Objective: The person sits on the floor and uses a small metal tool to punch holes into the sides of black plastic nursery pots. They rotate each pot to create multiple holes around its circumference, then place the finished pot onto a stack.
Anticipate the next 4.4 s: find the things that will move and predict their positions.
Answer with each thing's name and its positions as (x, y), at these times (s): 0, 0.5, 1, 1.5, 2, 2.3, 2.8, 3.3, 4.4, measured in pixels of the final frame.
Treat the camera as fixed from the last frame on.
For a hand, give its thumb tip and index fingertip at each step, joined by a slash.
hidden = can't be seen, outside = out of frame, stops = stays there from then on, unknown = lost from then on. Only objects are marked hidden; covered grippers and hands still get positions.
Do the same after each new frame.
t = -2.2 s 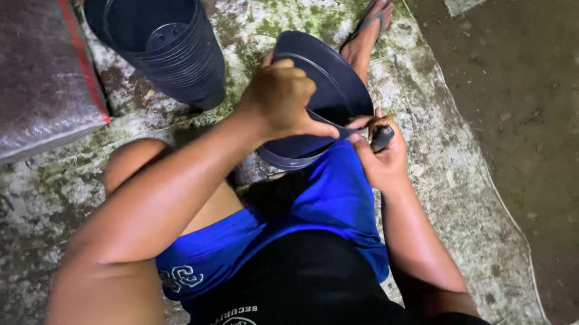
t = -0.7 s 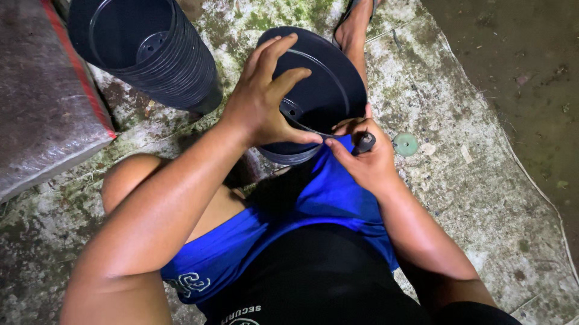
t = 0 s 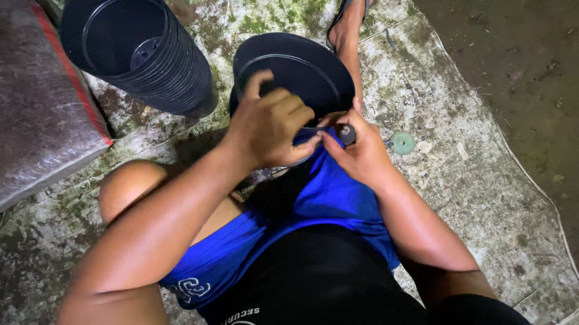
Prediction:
black plastic nursery pot: (294, 88) (285, 89) (272, 84) (269, 84) (270, 85) (266, 82) (262, 94) (260, 101) (270, 103)
small metal punch tool with black grip: (346, 135) (343, 126) (315, 136) (312, 133) (312, 134) (313, 136) (315, 154) (317, 157) (345, 181)
left hand: (314, 141)/(301, 121) (304, 137)/(293, 129) (298, 125)/(282, 127) (297, 124)/(303, 106) (292, 125)/(303, 106) (295, 126)/(303, 109) (302, 152)/(306, 127) (295, 158)/(306, 134) (321, 170)/(322, 142)
right hand: (322, 135)/(335, 130) (317, 131)/(334, 124) (314, 144)/(313, 125) (309, 144)/(309, 119) (309, 143)/(308, 118) (310, 146)/(310, 121) (315, 161)/(314, 141) (317, 169)/(320, 149) (335, 159)/(326, 155)

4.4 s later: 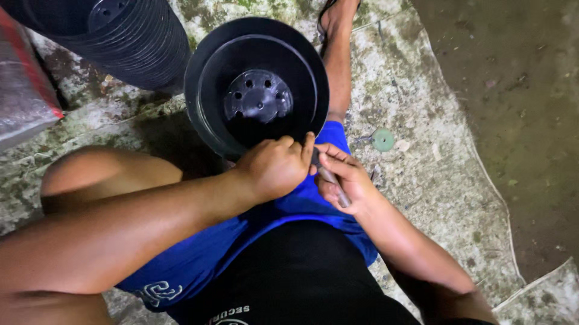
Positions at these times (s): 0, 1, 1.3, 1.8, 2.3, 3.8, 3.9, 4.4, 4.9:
black plastic nursery pot: (257, 88) (265, 91) (263, 86) (269, 80) (286, 83) (286, 65) stops
small metal punch tool with black grip: (330, 179) (328, 183) (316, 162) (321, 166) (339, 149) (370, 116) (367, 118) (369, 122) (357, 134)
left hand: (305, 165)/(308, 135) (304, 175)/(305, 146) (300, 159)/(308, 132) (297, 144)/(293, 139) (279, 89)/(275, 85) (315, 137)/(334, 91) (321, 158)/(342, 109) (331, 162)/(346, 108) (318, 147)/(307, 118)
right hand: (322, 155)/(313, 150) (322, 165)/(314, 159) (309, 164)/(313, 152) (321, 146)/(308, 140) (346, 140)/(335, 122) (335, 119)/(359, 116) (338, 117)/(356, 116) (339, 121)/(358, 120) (330, 131)/(345, 135)

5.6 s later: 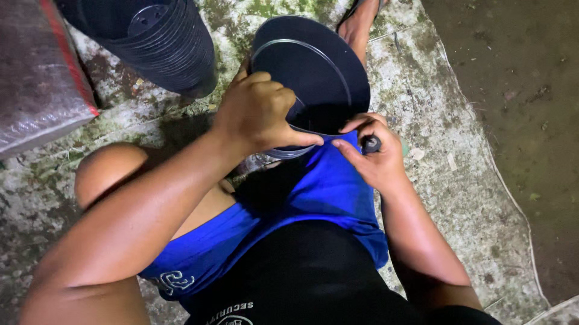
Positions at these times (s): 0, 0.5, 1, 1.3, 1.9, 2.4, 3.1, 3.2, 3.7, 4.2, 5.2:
black plastic nursery pot: (310, 83) (305, 83) (295, 92) (283, 79) (283, 78) (279, 77) (278, 77) (276, 78) (280, 83) (284, 85) (267, 81)
small metal punch tool with black grip: (370, 144) (341, 165) (325, 177) (359, 142) (317, 128) (329, 148) (341, 172) (330, 161) (334, 171) (327, 158) (343, 178)
left hand: (314, 147)/(278, 113) (303, 158)/(288, 139) (295, 163)/(292, 164) (296, 120)/(292, 114) (300, 114)/(309, 98) (313, 141)/(321, 121) (320, 160)/(323, 131) (316, 161)/(322, 132) (310, 145)/(320, 121) (310, 155)/(311, 141) (323, 163)/(313, 152)
right hand: (336, 143)/(362, 143) (315, 154)/(336, 157) (303, 168)/(317, 168) (338, 139)/(349, 134) (314, 137)/(316, 112) (323, 158)/(327, 137) (339, 153)/(327, 143) (325, 156)/(318, 139) (339, 150)/(319, 149) (318, 165)/(331, 153) (336, 162)/(331, 162)

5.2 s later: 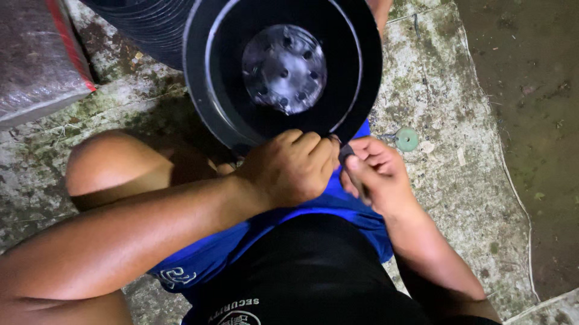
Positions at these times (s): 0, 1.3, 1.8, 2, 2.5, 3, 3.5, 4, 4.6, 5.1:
black plastic nursery pot: (282, 65) (319, 69) hidden hidden hidden hidden outside outside outside hidden
black plastic nursery pot: hidden hidden (306, 82) (306, 82) (304, 82) (304, 64) (297, 63) (297, 63) (297, 63) (293, 61)
small metal punch tool with black grip: (354, 172) (377, 149) (393, 147) (385, 148) (376, 150) (369, 152) (340, 118) (336, 114) (334, 114) (348, 145)
left hand: (337, 157)/(326, 145) (303, 58)/(295, 50) unknown
right hand: (348, 155)/(341, 154) (393, 128)/(379, 120) (418, 127)/(405, 117) (407, 128)/(395, 120) (396, 130)/(386, 123) (376, 134)/(372, 123) (337, 122)/(338, 102) (335, 120)/(335, 99) (333, 120)/(333, 100) (338, 144)/(341, 132)

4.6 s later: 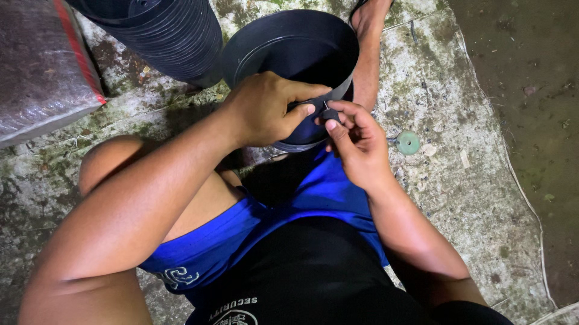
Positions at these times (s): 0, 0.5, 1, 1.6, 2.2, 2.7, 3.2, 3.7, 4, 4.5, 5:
black plastic nursery pot: (292, 70) (289, 69) (286, 74) (287, 73) (298, 71) (292, 78) (303, 70) (316, 93) (322, 81) (307, 65) (309, 63)
small metal punch tool with black grip: (331, 118) (346, 148) (350, 155) (349, 171) (352, 166) (330, 151) (345, 168) (406, 100) (393, 92) (392, 105) (384, 110)
left hand: (311, 110)/(325, 92) (322, 144)/(333, 120) (324, 156)/(336, 131) (328, 158)/(337, 132) (326, 143)/(338, 113) (314, 145)/(309, 145) (314, 121)/(313, 121) (295, 76)/(290, 71) (311, 89)/(321, 65) (365, 147)/(382, 92) (361, 138)/(357, 98)
right hand: (331, 125)/(330, 105) (336, 147)/(339, 136) (341, 154)/(341, 144) (351, 146)/(342, 138) (355, 132)/(343, 146) (325, 160)/(326, 148) (355, 151)/(330, 155) (389, 96)/(405, 61) (379, 84)/(381, 87) (374, 101)/(376, 104) (369, 107)/(368, 111)

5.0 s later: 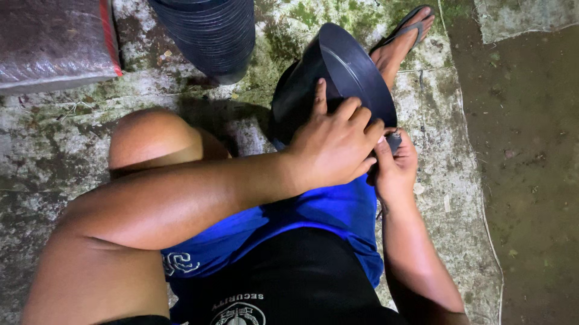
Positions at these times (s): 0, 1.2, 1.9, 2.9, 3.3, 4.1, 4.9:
black plastic nursery pot: (335, 86) (341, 100) (335, 93) (318, 84) (317, 83) (313, 91) (311, 93)
small metal punch tool with black grip: (392, 143) (372, 153) (363, 147) (340, 137) (342, 141) (348, 163) (349, 187)
left hand: (369, 163)/(373, 127) (338, 143)/(307, 100) (342, 146)/(348, 124) (333, 123)/(344, 108) (333, 128)/(342, 116) (335, 159)/(345, 136) (329, 167)/(339, 143)
right hand: (379, 138)/(377, 141) (350, 147)/(360, 145) (345, 141)/(351, 135) (336, 144)/(341, 127) (336, 149)/(345, 132) (342, 169)/(351, 155) (345, 160)/(337, 156)

